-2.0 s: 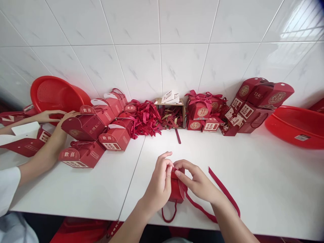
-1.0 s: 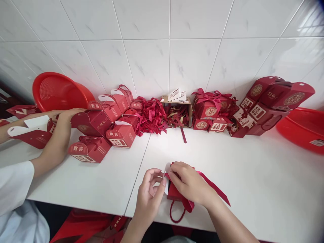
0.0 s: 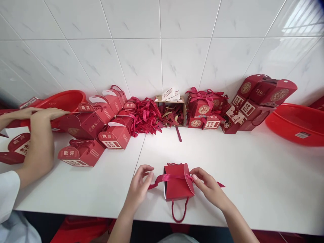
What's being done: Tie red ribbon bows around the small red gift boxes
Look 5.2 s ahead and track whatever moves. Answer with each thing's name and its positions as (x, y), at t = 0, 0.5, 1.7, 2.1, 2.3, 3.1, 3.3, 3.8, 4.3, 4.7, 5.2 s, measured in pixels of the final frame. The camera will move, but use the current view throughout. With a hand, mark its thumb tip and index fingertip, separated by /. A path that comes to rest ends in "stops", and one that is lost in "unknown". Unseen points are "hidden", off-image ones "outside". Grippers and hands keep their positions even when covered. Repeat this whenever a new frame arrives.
small red gift box with cord handles: (178, 182) (179, 182) (180, 182) (181, 182) (181, 182) (181, 182) (181, 182) (181, 182) (182, 185) (180, 186) (185, 185)
red satin ribbon: (175, 177) (186, 179) (183, 179) (184, 178) (184, 178) (182, 178) (183, 178) (186, 179) (188, 183) (188, 185) (196, 158)
left hand: (152, 171)/(152, 171) (166, 173)/(160, 185) (164, 170)/(162, 178) (152, 183)/(159, 194) (159, 188)/(165, 191) (144, 174)/(143, 169) (133, 174)/(134, 170) (153, 154)/(154, 150) (167, 140)/(170, 133) (166, 137)/(171, 129) (190, 159)/(176, 121)
right hand: (193, 176)/(189, 178) (198, 173)/(205, 184) (198, 177)/(200, 184) (206, 189)/(206, 202) (196, 192)/(191, 194) (216, 180)/(216, 181) (228, 177)/(226, 177) (235, 150)/(228, 148) (221, 140)/(213, 142) (221, 142)/(217, 142) (202, 152)/(191, 145)

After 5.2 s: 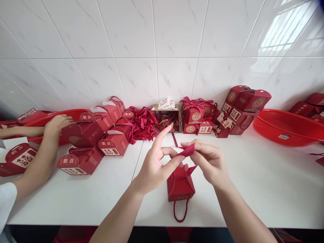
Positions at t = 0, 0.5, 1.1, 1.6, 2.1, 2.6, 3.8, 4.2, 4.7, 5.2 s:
red satin ribbon: (186, 155) (177, 164) (181, 162) (179, 178) (179, 179) (179, 179) (177, 179) (175, 179) (179, 170) (177, 170)
left hand: (181, 158)/(170, 126) (174, 158)/(174, 139) (156, 167)/(145, 146) (148, 186)/(145, 179) (169, 178)/(161, 186) (167, 173)/(166, 174) (167, 174)/(166, 183) (177, 173)/(177, 186) (180, 178)/(180, 165) (173, 177)/(176, 175)
right hand: (191, 150)/(182, 145) (190, 161)/(177, 165) (211, 164)/(206, 160) (215, 172)/(213, 166) (191, 174)/(198, 174) (196, 174)/(198, 190) (183, 176)/(178, 180) (180, 175)/(175, 176) (179, 172)/(182, 186) (180, 170)/(179, 171)

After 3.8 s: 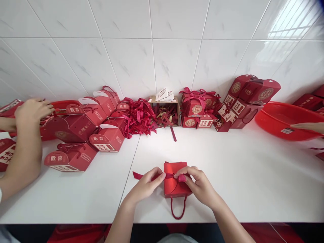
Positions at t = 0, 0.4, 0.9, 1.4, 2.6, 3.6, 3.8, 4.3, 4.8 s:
small red gift box with cord handles: (177, 180) (175, 181) (173, 180) (175, 183) (175, 179) (172, 184) (173, 184) (172, 184) (171, 187)
red satin ribbon: (175, 177) (173, 178) (178, 168) (175, 168) (178, 166) (178, 185) (178, 185) (178, 184) (176, 191)
left hand: (165, 172)/(163, 181) (175, 174)/(175, 188) (178, 178)/(179, 163) (170, 175)/(174, 173) (174, 174)/(173, 171) (170, 177)/(173, 179) (170, 178)/(173, 179) (169, 178)/(172, 178) (166, 177)/(169, 179)
right hand: (182, 174)/(176, 178) (178, 173)/(173, 174) (177, 170)/(180, 184) (178, 168)/(177, 169) (180, 174)/(173, 173) (247, 225)/(218, 213) (192, 172)/(185, 156) (175, 172)/(175, 171) (178, 185)/(166, 190)

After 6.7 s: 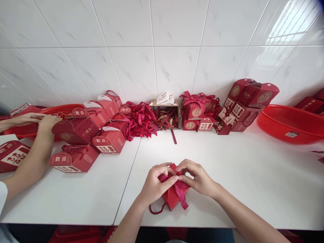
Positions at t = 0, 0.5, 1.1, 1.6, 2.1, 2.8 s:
left hand: (176, 176)/(168, 184) (175, 176)/(159, 180) (179, 181)/(173, 183) (176, 182)/(162, 184) (176, 181)/(163, 183) (175, 179)/(166, 182)
right hand: (179, 177)/(178, 174) (180, 174)/(181, 174) (183, 167)/(184, 168) (181, 166)/(193, 168) (181, 166)/(192, 170) (197, 163)/(190, 162)

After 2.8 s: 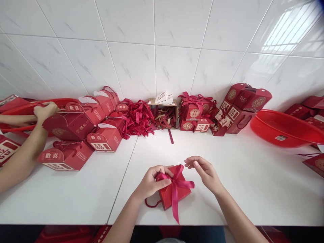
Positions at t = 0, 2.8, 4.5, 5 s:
small red gift box with cord handles: (174, 187) (208, 113) stops
red satin ribbon: (175, 182) (209, 106) stops
small red gift box with printed flaps: (104, 138) (104, 138) (131, 157) (158, 182)
red satin ribbon: hidden hidden (219, 183) (195, 186)
left hand: (172, 178)/(162, 181) (138, 191)/(136, 179) (126, 166)/(123, 150) (157, 192)/(161, 171)
right hand: (194, 162)/(187, 162) (183, 114)/(188, 107) (228, 150)/(230, 165) (180, 169)/(179, 181)

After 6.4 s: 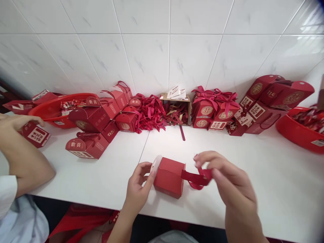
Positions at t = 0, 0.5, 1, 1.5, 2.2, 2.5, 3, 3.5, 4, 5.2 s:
small red gift box with printed flaps: (169, 177) (169, 179) (171, 180) (175, 177) (181, 176) (181, 177) (182, 176) (183, 176) (185, 180) (189, 186)
red satin ribbon: (196, 178) (197, 170) (197, 170) (176, 169) (181, 171) (181, 170) (182, 168) (183, 169) (186, 171) (192, 173)
left hand: (153, 171)/(152, 166) (158, 174)/(157, 169) (158, 167)/(159, 173) (148, 164)/(148, 162) (165, 166)/(158, 171) (157, 177)/(158, 187) (161, 168)/(166, 165) (135, 163)/(138, 162) (155, 145)/(155, 139) (180, 138)/(186, 131)
right hand: (213, 168)/(207, 183) (166, 165)/(164, 173) (164, 168)/(161, 174) (191, 175)/(190, 171) (200, 165)/(213, 177) (214, 171)/(210, 179) (216, 166)/(204, 167) (220, 169)/(216, 172) (226, 148)/(218, 143) (222, 141)/(212, 138)

